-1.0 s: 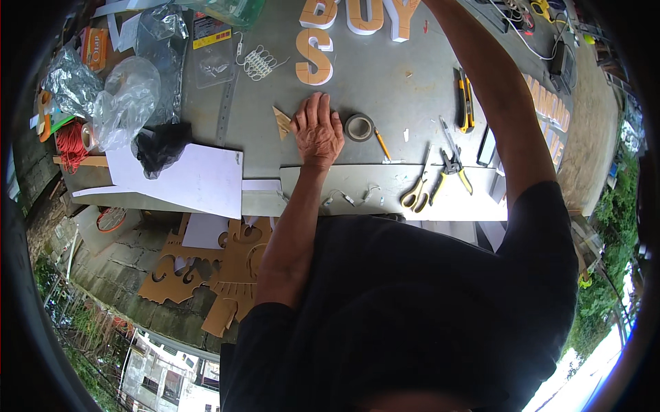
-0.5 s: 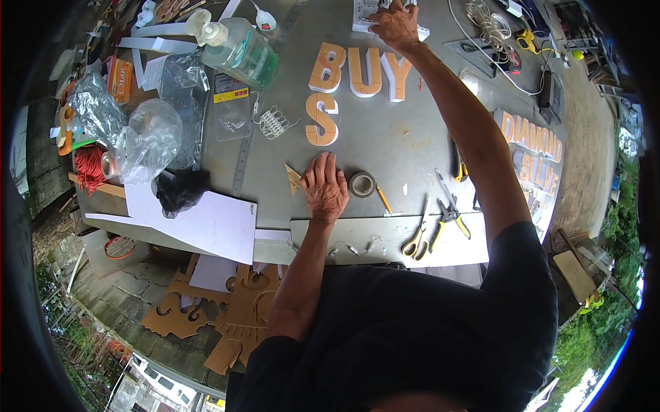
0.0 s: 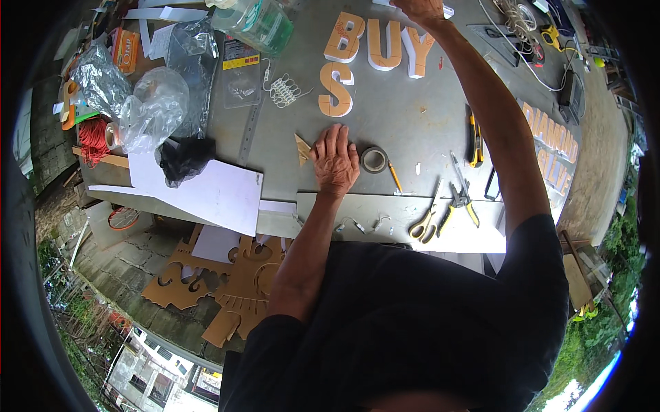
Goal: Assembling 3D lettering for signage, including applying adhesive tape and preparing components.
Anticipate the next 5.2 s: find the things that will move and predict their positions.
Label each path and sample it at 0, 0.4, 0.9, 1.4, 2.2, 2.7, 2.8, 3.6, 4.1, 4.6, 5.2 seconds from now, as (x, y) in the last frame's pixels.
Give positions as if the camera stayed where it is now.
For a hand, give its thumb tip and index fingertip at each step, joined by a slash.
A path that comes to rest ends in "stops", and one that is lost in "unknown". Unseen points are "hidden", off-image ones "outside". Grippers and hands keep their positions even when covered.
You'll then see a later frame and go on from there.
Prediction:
3D letter S shell with brown face and white sides: (335, 90) (335, 90) (335, 90) (335, 90) (335, 72) (314, 95) (308, 108) (289, 140) (311, 140) (327, 147) (354, 168)
flat white letter S cutout: hidden hidden hidden hidden hidden (343, 88) (343, 88) (339, 88) (367, 196) (362, 208) (362, 213)
left hand: (352, 146)/(346, 127) (355, 144)/(350, 125) (354, 141)/(347, 122) (354, 135)/(332, 111) (357, 91)/(313, 68) (334, 105)/(303, 89) (328, 115)/(300, 98) (305, 150)/(288, 130) (317, 147)/(313, 127) (300, 141)/(325, 130) (325, 151)/(354, 150)
right hand: (393, 3)/outside outside (431, 115)/(431, 107) (412, 162)/(418, 149) (402, 159)/(415, 146) (364, 131)/(371, 111) (353, 118)/(358, 98) (331, 109)/(342, 89) (364, 214)/(372, 195) (363, 212)/(368, 197) (373, 155)/(374, 135)

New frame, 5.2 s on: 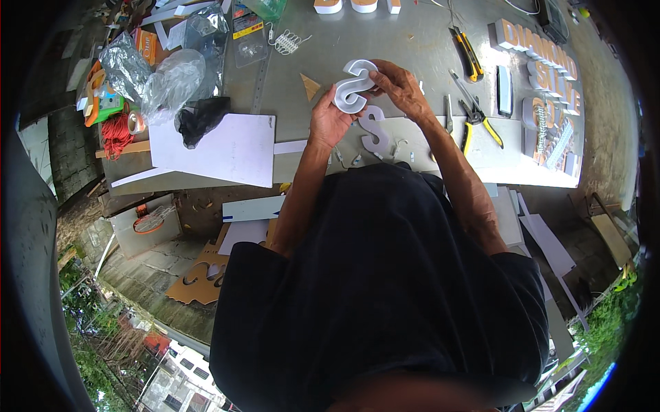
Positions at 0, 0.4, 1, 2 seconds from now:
3D letter S shell with brown face and white sides: (355, 87) (360, 83) (352, 62) (352, 45)
left hand: (327, 85)/(355, 83) (333, 87)/(357, 87) (347, 74)/(351, 72) (363, 67)/(331, 53)
right hand: (370, 73)/(370, 65) (376, 65)/(375, 61) (366, 46)/(354, 39) (435, 112)/(436, 102)

